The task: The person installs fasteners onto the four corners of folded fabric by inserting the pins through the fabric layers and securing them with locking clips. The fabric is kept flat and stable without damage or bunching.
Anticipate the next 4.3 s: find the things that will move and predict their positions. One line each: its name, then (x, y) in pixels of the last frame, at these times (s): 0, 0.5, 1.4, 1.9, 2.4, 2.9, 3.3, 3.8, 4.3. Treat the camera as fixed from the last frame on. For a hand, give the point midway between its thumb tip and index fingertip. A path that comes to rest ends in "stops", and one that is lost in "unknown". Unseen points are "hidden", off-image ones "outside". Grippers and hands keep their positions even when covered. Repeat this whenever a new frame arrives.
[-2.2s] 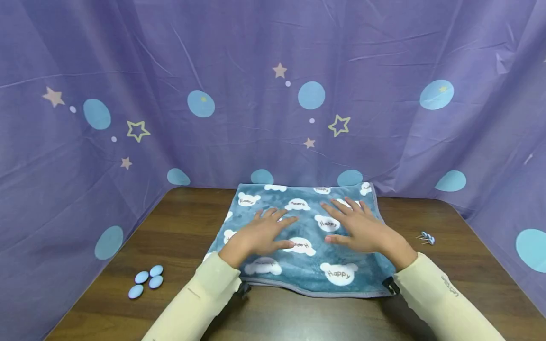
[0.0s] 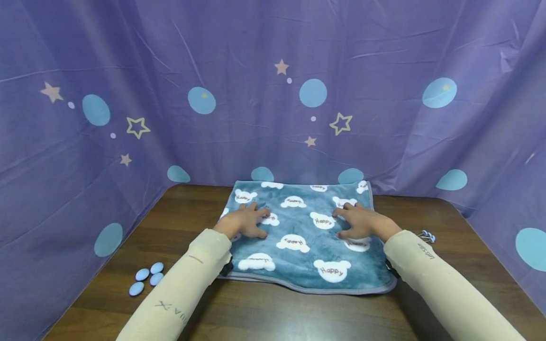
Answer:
left hand: (264, 226) (263, 224) (308, 240) (344, 260) (367, 279) (378, 288) (376, 275) (359, 240) (335, 215)
right hand: (327, 226) (328, 224) (370, 220) (398, 227) (414, 231) (414, 232) (411, 226) (401, 218) (380, 211)

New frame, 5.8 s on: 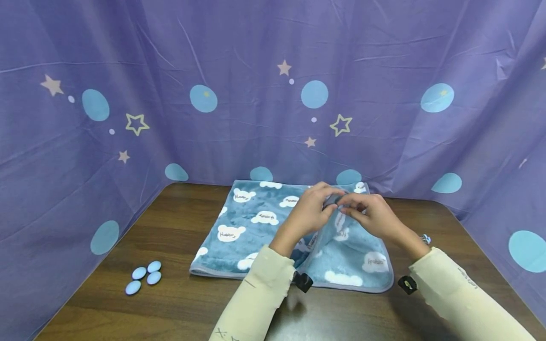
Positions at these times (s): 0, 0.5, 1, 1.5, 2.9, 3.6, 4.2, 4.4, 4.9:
blue bear-print fabric: (277, 229) (277, 229) (276, 230) (275, 229) (295, 233) stops
light blue round locking clip: (154, 266) (154, 266) (154, 266) (154, 266) (154, 266) (154, 266) (154, 266) (155, 267) (165, 255)
left hand: (335, 200) (335, 197) (334, 197) (333, 197) (254, 223) (171, 255) (148, 268) (152, 267) (165, 256)
right hand: (334, 209) (333, 204) (336, 195) (332, 192) (339, 196) stops

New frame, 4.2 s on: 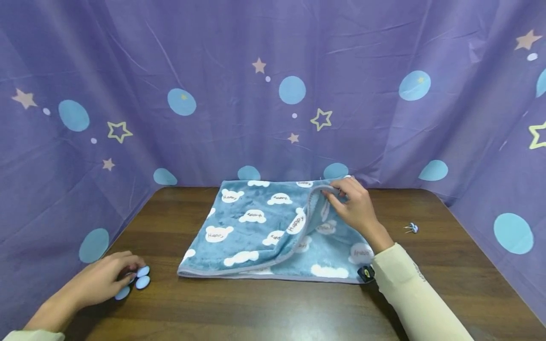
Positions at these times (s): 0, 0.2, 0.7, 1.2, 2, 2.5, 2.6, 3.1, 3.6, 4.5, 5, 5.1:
blue bear-print fabric: (279, 228) (279, 229) (280, 230) (280, 232) (278, 233) (278, 235) (278, 235) (280, 234) (280, 235) (284, 236) (301, 240) (301, 240)
light blue round locking clip: (142, 271) (143, 271) (152, 259) (196, 214) (279, 189) (302, 187) (304, 187) (306, 187) (305, 189) (309, 194) hidden hidden
left hand: (134, 272) (138, 271) (152, 260) (191, 214) (273, 188) (297, 185) (298, 185) (300, 185) (299, 188) (303, 192) (310, 203) (310, 206)
right hand: (321, 191) (321, 191) (321, 191) (319, 193) (313, 192) (309, 197) (309, 198) (307, 199) (307, 201) (310, 201) (322, 196) (321, 198)

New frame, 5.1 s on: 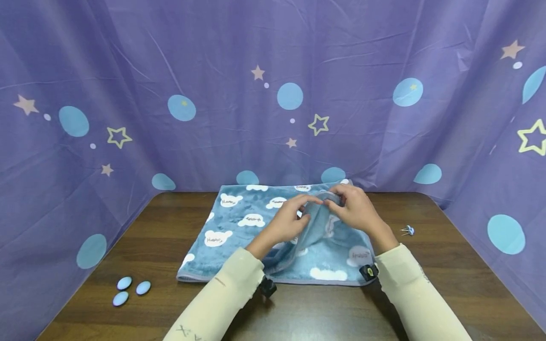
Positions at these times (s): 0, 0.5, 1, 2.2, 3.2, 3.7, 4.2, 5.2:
blue bear-print fabric: (302, 241) (287, 235) (279, 229) (276, 229) (274, 233) (274, 233) (274, 233) (270, 228)
small blue-headed pin: hidden (312, 192) (271, 179) (254, 189) stops
left hand: (309, 209) (298, 199) (260, 187) (239, 204) (289, 225) (326, 263) (342, 282) (342, 255)
right hand: (320, 201) (331, 197) (370, 213) (401, 233) (404, 238) (405, 238) (401, 238) (379, 222)

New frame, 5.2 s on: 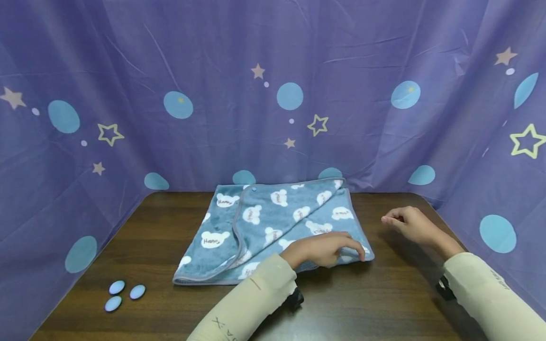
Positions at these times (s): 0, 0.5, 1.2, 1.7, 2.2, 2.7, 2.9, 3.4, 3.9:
blue bear-print fabric: (277, 230) (275, 230) (269, 226) (265, 226) (261, 226) (261, 226) (260, 226) stops
small blue-headed pin: hidden hidden (359, 213) (335, 208) (325, 201) (325, 197) (325, 196) hidden hidden
left hand: (342, 255) (346, 239) (317, 205) (314, 193) stops
right hand: (377, 222) (371, 221) (351, 214) (329, 210) (319, 205) (320, 198) (320, 196) (324, 187) (318, 192)

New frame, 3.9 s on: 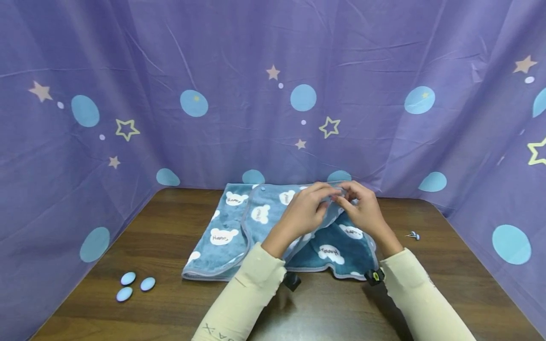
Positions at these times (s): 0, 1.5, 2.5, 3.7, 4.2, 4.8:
blue bear-print fabric: (270, 225) (289, 230) stops
light blue round locking clip: (148, 283) (148, 283) (148, 283) (197, 226) (251, 209) (297, 192)
left hand: (327, 197) (179, 255) (150, 292) (195, 227) (249, 209) (293, 191)

